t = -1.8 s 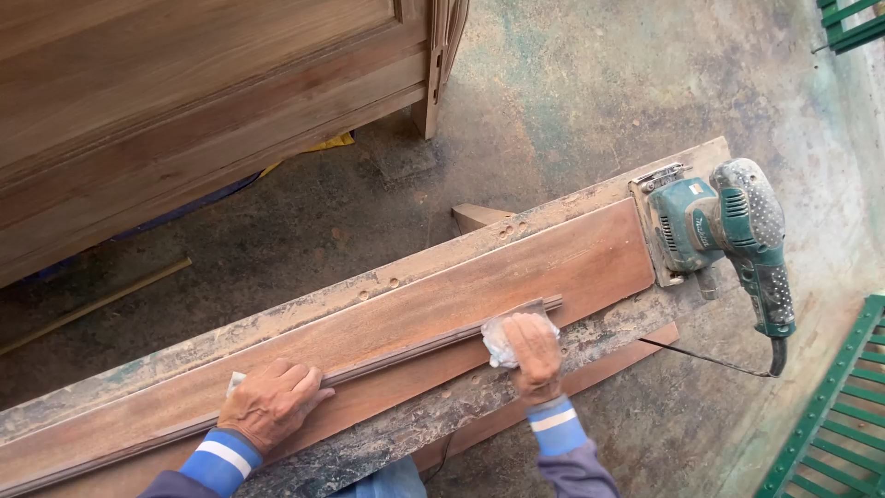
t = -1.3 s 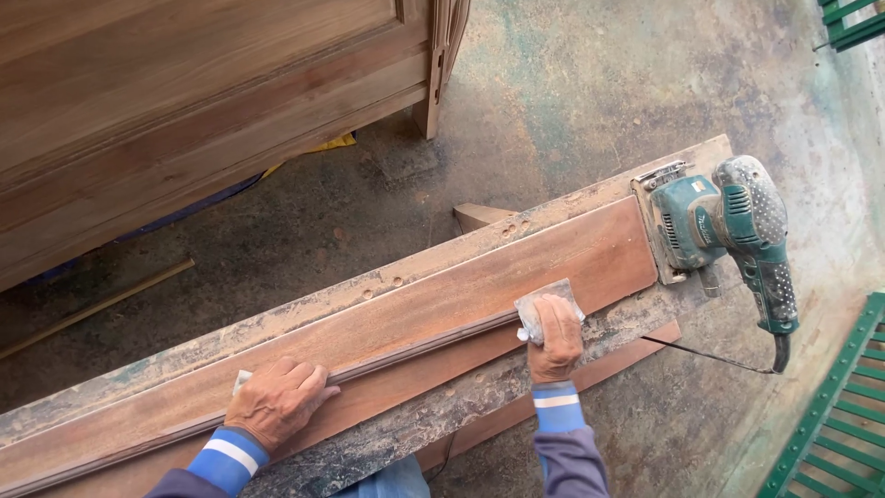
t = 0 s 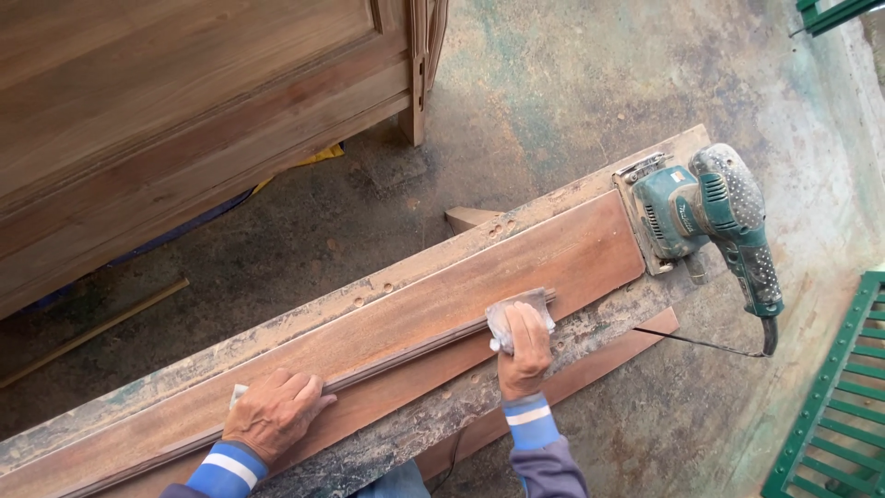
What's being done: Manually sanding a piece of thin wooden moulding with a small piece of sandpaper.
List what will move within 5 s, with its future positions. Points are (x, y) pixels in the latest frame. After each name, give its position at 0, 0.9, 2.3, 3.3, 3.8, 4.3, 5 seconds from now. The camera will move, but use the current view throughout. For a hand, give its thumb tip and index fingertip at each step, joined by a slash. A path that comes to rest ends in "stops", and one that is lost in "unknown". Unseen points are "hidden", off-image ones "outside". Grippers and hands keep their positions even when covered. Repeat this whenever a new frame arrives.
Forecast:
folded whitish sandpaper piece: (516, 317) (513, 323) (527, 311) (523, 325) (513, 327) (534, 316) (545, 311)
right hand: (510, 310)/(522, 298) (504, 322)/(513, 311) (508, 312)/(522, 303) (527, 325)/(526, 304) (502, 325)/(512, 307) (520, 316)/(536, 295) (526, 308)/(538, 292)

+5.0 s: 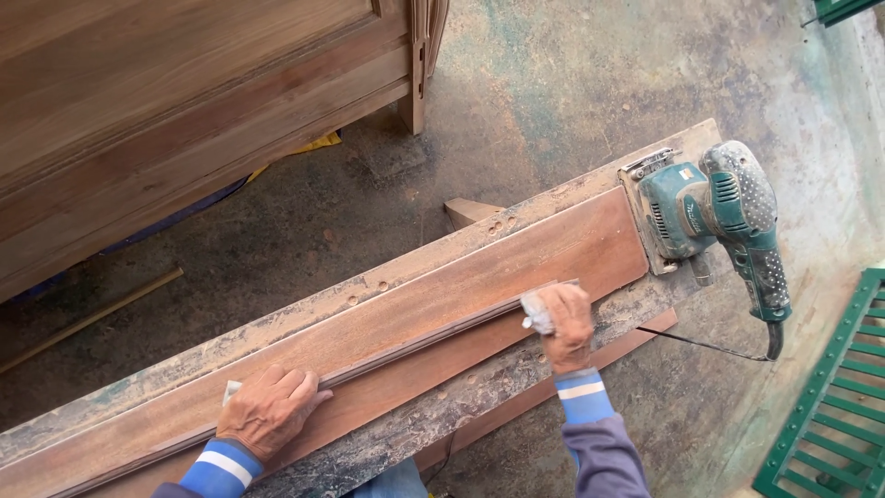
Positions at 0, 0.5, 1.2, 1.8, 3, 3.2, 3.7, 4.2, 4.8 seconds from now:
thin wooden moulding strip: (270, 405) (268, 407) (266, 405) (136, 459) (146, 479) (177, 463) (192, 448) (145, 467) (140, 470)
folded whitish sandpaper piece: (543, 310) (526, 317) (498, 333) (443, 352) (405, 370) (385, 391) (428, 361) (398, 358) (318, 394)
small grey folded sandpaper piece: (232, 391) (231, 391) (240, 385) (64, 469) (85, 482) (93, 479) (94, 469) (88, 466) (97, 465)
left hand: (326, 398)/(308, 383) (326, 397)/(309, 383) (334, 390)/(314, 382) (197, 450)/(169, 431) (203, 458)/(183, 456) (208, 455)/(188, 446) (210, 454)/(189, 438) (205, 449)/(184, 433) (204, 452)/(181, 441)
right hand: (525, 306)/(537, 290) (510, 317)/(526, 295) (487, 323)/(503, 311) (439, 351)/(444, 329) (403, 374)/(406, 348) (396, 377)/(391, 360) (425, 358)/(432, 336) (397, 362)/(379, 360) (339, 370)/(315, 378)

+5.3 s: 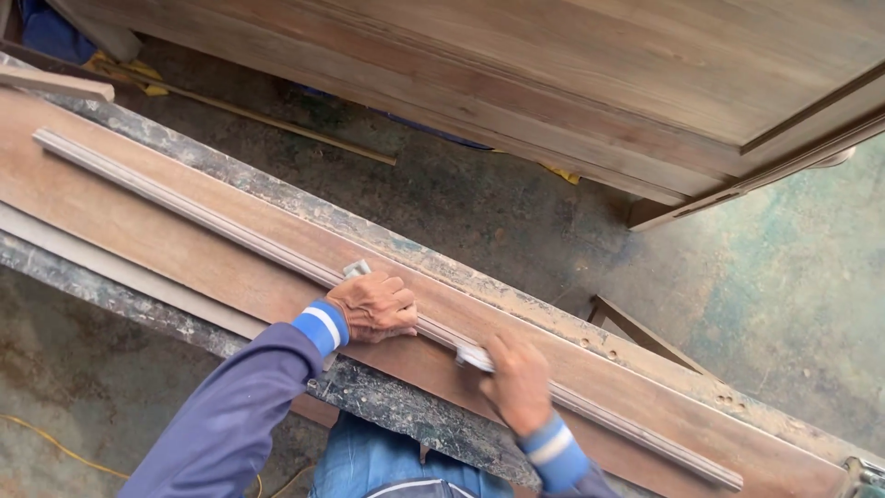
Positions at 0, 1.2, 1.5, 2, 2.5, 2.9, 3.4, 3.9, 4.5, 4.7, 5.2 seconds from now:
thin wooden moulding strip: (379, 303) (372, 300) (357, 290) (340, 280) (332, 275) (337, 279) (340, 282) (344, 282) (371, 299) (374, 298) (386, 304)
folded whitish sandpaper piece: (477, 357) (474, 355) (503, 364) (486, 355) (478, 358) (445, 346) (425, 338) (408, 330) (481, 366) (584, 415) (587, 416)
left hand: (414, 334)/(401, 313) (413, 330)/(397, 310) (413, 330)/(403, 302) (410, 327)/(412, 295) (409, 326)/(417, 291) (407, 324)/(415, 293) (406, 319)/(399, 309) (401, 320)/(398, 312) (412, 330)/(402, 307) (411, 327)/(404, 303) (404, 322)/(404, 297)
right hand: (494, 367)/(490, 352) (501, 362)/(493, 352) (513, 373)/(503, 355) (497, 361)/(489, 352) (487, 360)/(483, 353) (464, 354)/(461, 341) (445, 349)/(442, 335) (430, 341)/(428, 329) (502, 386)/(502, 365) (596, 419)/(598, 413) (599, 427)/(603, 410)

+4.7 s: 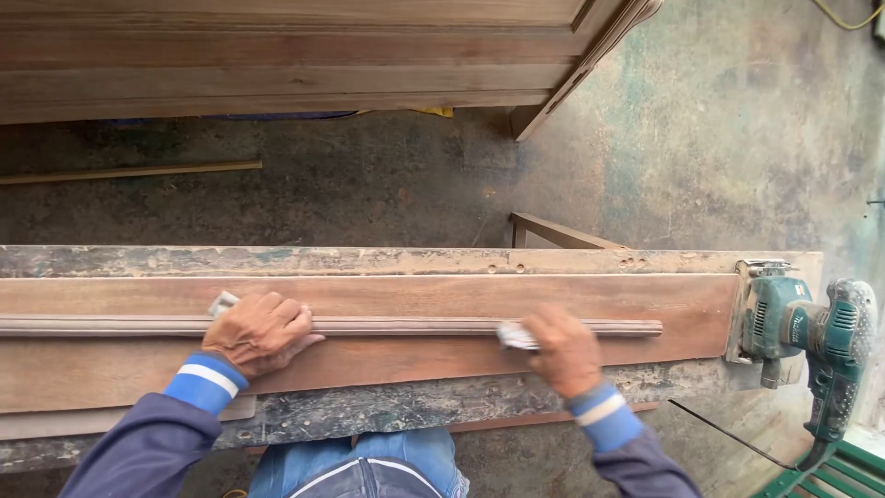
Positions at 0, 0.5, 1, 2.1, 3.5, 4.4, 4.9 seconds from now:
thin wooden moulding strip: (263, 326) (282, 324) (285, 325) (243, 325) (279, 336) (292, 337) (290, 338)
folded whitish sandpaper piece: (520, 335) (521, 336) (529, 335) (395, 337) (589, 340) (566, 345) (564, 357)
left hand: (318, 336)/(299, 315) (312, 334)/(299, 308) (308, 331)/(296, 307) (307, 334)/(287, 320) (287, 345)/(267, 324) (299, 350)/(276, 327) (299, 352)/(272, 328)
right hand: (531, 333)/(530, 328) (535, 340)/(532, 323) (550, 335)/(541, 324) (419, 341)/(408, 322) (607, 340)/(599, 328) (587, 337)/(578, 332) (581, 350)/(577, 343)

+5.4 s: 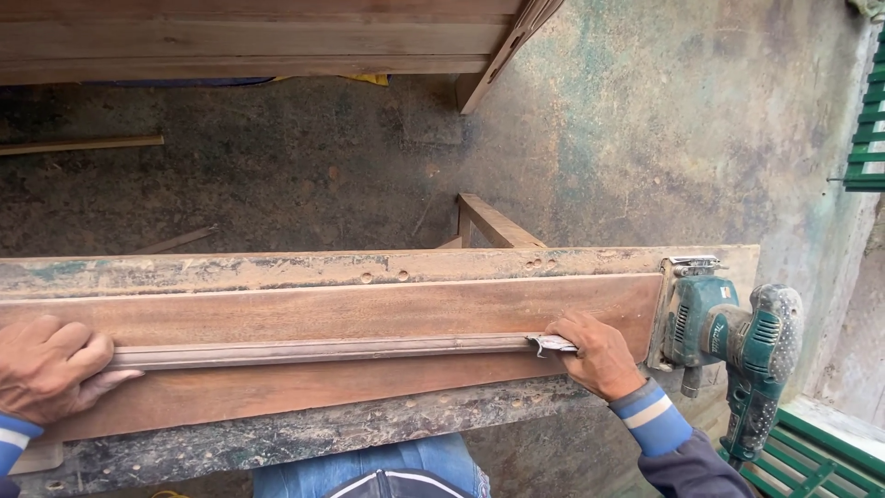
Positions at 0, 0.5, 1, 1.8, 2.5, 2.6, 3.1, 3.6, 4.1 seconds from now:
thin wooden moulding strip: (124, 358) (119, 358) (122, 354) (108, 356) stops
folded whitish sandpaper piece: (553, 343) (528, 345) (520, 342) (484, 346) (620, 334) (610, 336) (521, 344) (541, 349) (566, 354)
left hand: (132, 371)/(103, 345) (131, 371)/(98, 347) (138, 374)/(99, 346) (122, 369)/(88, 342) (123, 372)/(97, 348) (110, 372)/(90, 347) stops
right hand: (554, 346)/(551, 334) (540, 346)/(532, 337) (531, 340)/(527, 336) (509, 345)/(495, 332) (612, 337)/(609, 328) (604, 335)/(604, 328) (545, 348)/(524, 332) (556, 349)/(541, 338) (573, 357)/(566, 341)

